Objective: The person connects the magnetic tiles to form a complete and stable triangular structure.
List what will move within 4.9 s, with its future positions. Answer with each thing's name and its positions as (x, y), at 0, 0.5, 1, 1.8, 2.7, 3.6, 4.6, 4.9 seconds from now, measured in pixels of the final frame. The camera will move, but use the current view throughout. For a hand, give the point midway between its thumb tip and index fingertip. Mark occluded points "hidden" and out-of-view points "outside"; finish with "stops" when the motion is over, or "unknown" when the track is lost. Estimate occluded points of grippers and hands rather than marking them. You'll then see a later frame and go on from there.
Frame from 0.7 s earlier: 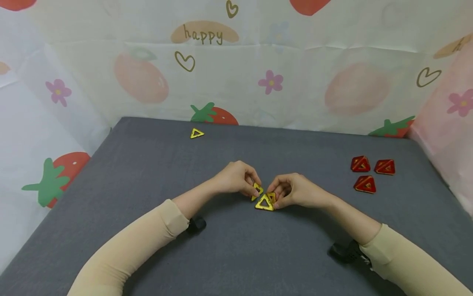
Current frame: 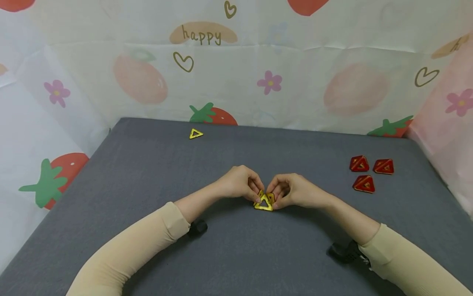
left hand: (258, 194) (262, 196) (262, 195) (261, 196) (257, 192) (188, 126) (196, 134) (193, 137)

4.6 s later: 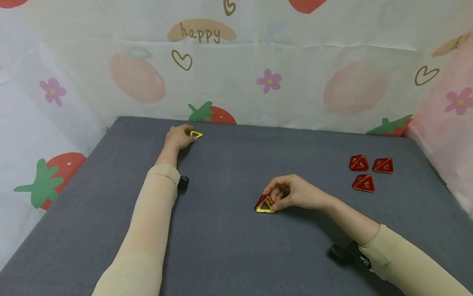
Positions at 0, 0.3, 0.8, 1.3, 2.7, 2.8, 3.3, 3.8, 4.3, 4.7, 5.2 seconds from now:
yellow and red triangular magnetic tile: (196, 135) (192, 137) (204, 144) (221, 154) (265, 208) (265, 208) (266, 207) (265, 208) hidden hidden hidden
left hand: (195, 133) (192, 136) (203, 139) (219, 153) (262, 202) (261, 202) (261, 201) (260, 201) (258, 203) stops

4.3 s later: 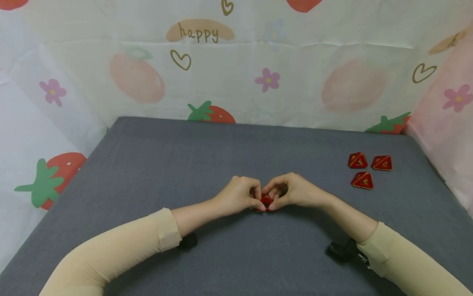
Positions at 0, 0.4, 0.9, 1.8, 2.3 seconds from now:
red and yellow magnetic tile pyramid assembly: (266, 202) (266, 203) (266, 203) (355, 155) (394, 168)
right hand: (261, 198) (260, 198) (262, 198) (347, 154) (381, 164)

